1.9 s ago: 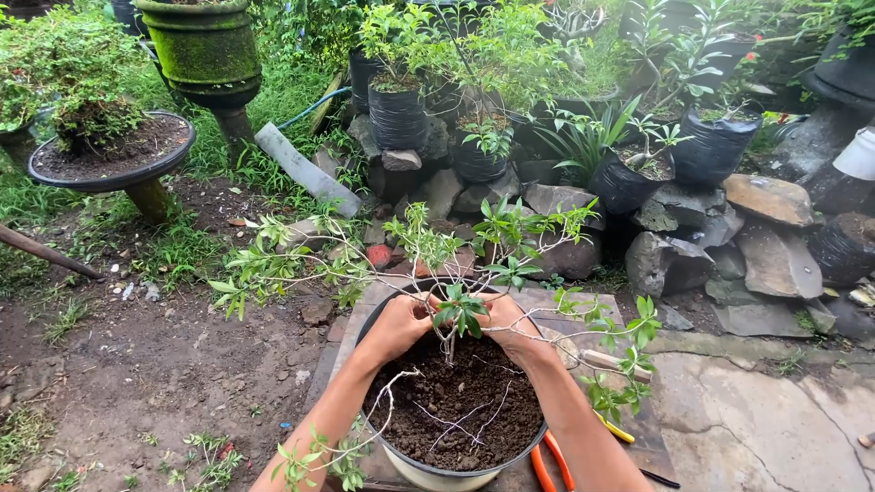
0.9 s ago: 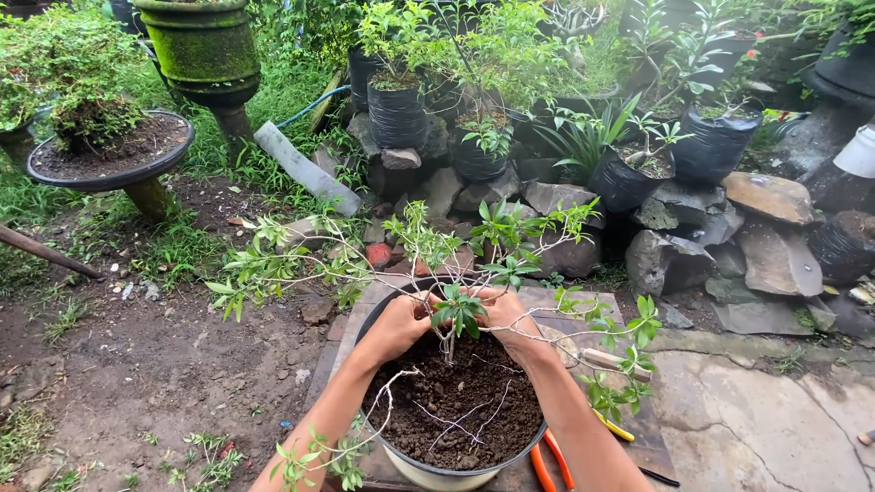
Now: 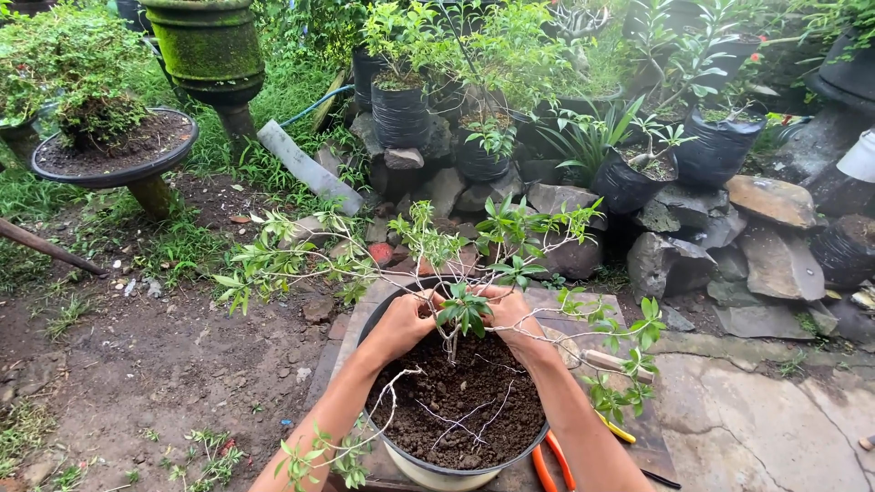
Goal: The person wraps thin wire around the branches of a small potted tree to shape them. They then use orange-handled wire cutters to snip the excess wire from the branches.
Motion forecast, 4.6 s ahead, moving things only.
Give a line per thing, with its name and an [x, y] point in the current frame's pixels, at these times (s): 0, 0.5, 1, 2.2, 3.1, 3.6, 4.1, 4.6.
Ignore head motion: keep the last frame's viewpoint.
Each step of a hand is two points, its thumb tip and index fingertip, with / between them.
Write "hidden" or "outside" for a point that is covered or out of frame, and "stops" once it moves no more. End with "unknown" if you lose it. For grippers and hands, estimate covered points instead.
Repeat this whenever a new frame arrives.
left hand: [447, 326]/[446, 322] [444, 320]/[448, 314] [444, 323]/[448, 316] [453, 325]/[454, 315] [452, 319]/[453, 310] [451, 322]/[447, 305] [456, 320]/[452, 297] [457, 327]/[454, 300]

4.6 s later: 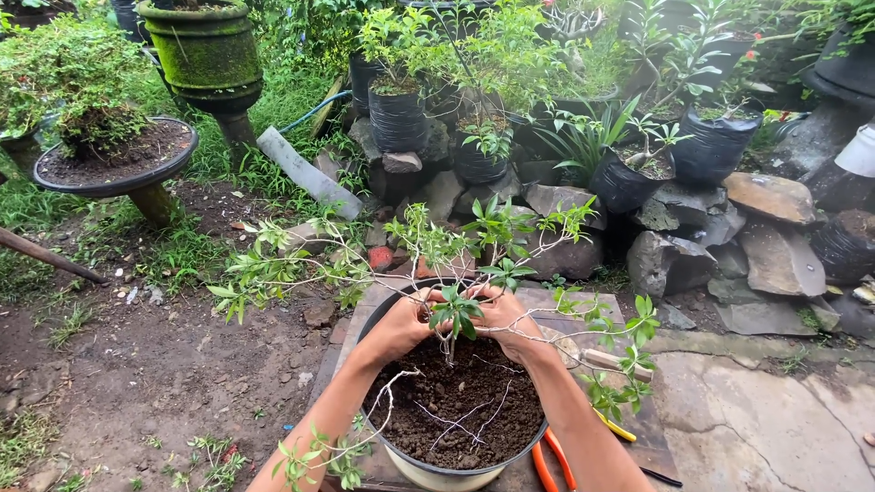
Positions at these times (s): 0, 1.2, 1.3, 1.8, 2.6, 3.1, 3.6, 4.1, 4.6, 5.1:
left hand: [455, 329]/[451, 301] [455, 322]/[448, 321] [457, 324]/[449, 314] [451, 328]/[449, 321] [454, 331]/[450, 311] [459, 330]/[450, 312] [457, 330]/[448, 310] [461, 329]/[452, 307] stops
right hand: [458, 303]/[463, 294] [458, 300]/[463, 289] [458, 301]/[465, 290] [458, 302]/[462, 290] [460, 302]/[463, 296] [460, 300]/[465, 298] [463, 306]/[466, 296] [460, 308]/[467, 299] [456, 308]/[460, 307] [453, 313]/[453, 318]

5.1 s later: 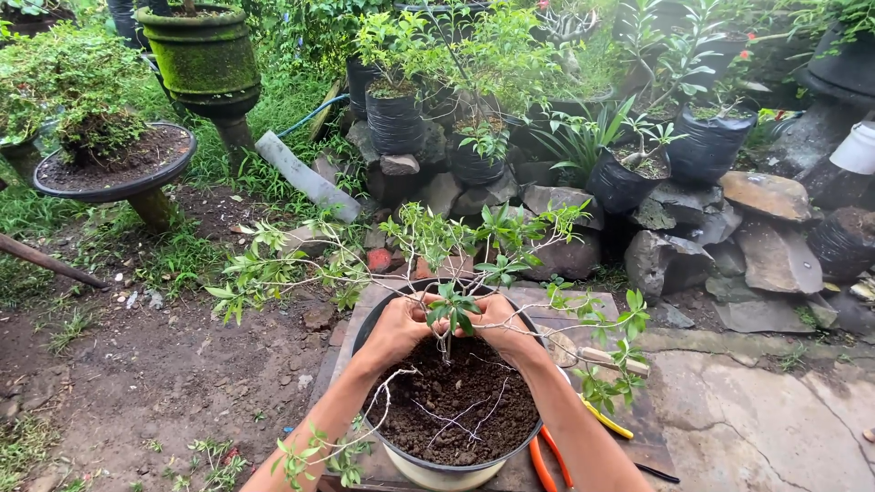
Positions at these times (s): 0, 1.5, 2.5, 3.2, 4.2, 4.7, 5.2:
left hand: [456, 328]/[453, 302] [449, 330]/[447, 303] [435, 315]/[437, 300] [434, 306]/[431, 304] [441, 311]/[441, 306] [440, 308]/[440, 310] [445, 305]/[445, 301]
right hand: [449, 312]/[449, 317] [451, 313]/[448, 321] [438, 329]/[440, 320] stops

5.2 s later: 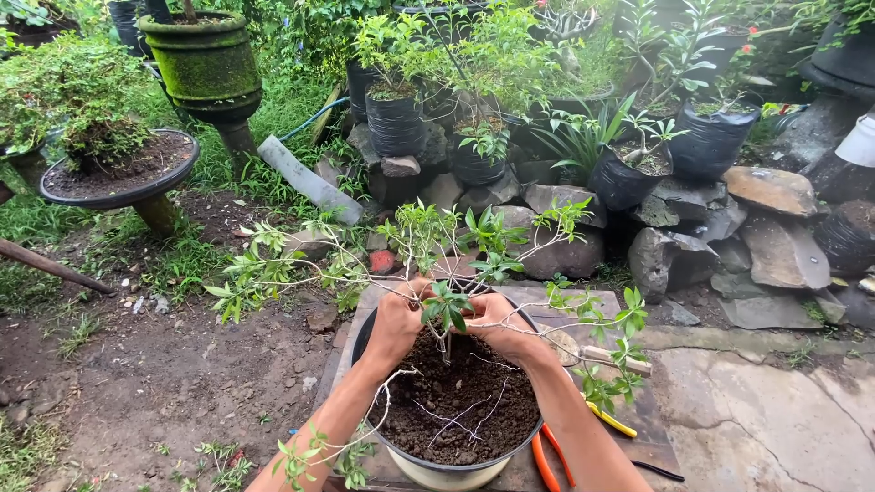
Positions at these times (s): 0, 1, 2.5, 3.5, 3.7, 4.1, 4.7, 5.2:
left hand: [444, 306]/[444, 301] [449, 301]/[445, 303] [449, 314]/[442, 298] [440, 311]/[438, 305] [439, 311]/[437, 307] [443, 309]/[439, 306] [447, 312]/[439, 299] [440, 309]/[432, 286]
right hand: [443, 329]/[448, 315] [443, 328]/[446, 312] [447, 316]/[448, 284] [465, 296]/[453, 283] [462, 296]/[452, 280] [463, 302]/[450, 281] [453, 297]/[451, 278] [461, 296]/[457, 280]

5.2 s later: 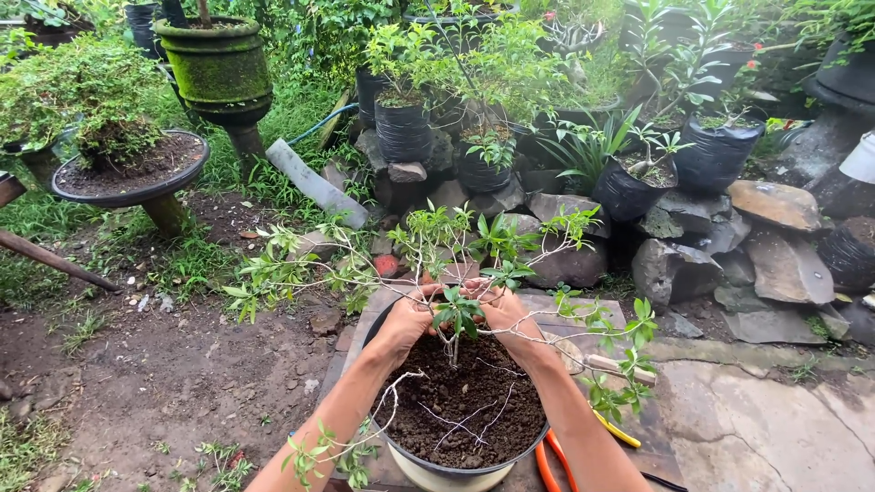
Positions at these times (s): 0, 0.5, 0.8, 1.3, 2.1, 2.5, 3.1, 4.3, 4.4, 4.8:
left hand: [449, 313]/[441, 290] [452, 314]/[445, 295] [450, 313]/[444, 294] [454, 313]/[451, 294] stops
right hand: [470, 301]/[467, 285] [467, 302]/[457, 283] [462, 294]/[449, 277] [452, 295]/[445, 275] [463, 296]/[466, 278] [476, 298]/[467, 277] [470, 287]/[469, 290] [458, 290]/[465, 278] [463, 290]/[470, 282] [472, 291]/[473, 294]

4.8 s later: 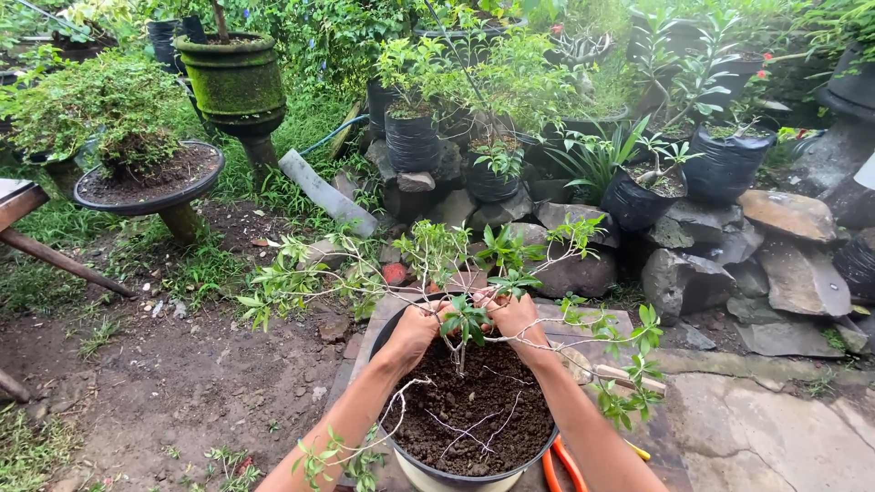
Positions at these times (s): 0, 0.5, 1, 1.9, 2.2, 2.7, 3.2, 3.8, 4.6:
right hand: [479, 300]/[480, 302] [486, 302]/[495, 312] [470, 311]/[462, 309] [470, 323]/[459, 297] [468, 308]/[459, 297] [467, 311]/[459, 295] [466, 302]/[461, 289] [471, 301]/[466, 286] [455, 315]/[452, 286]

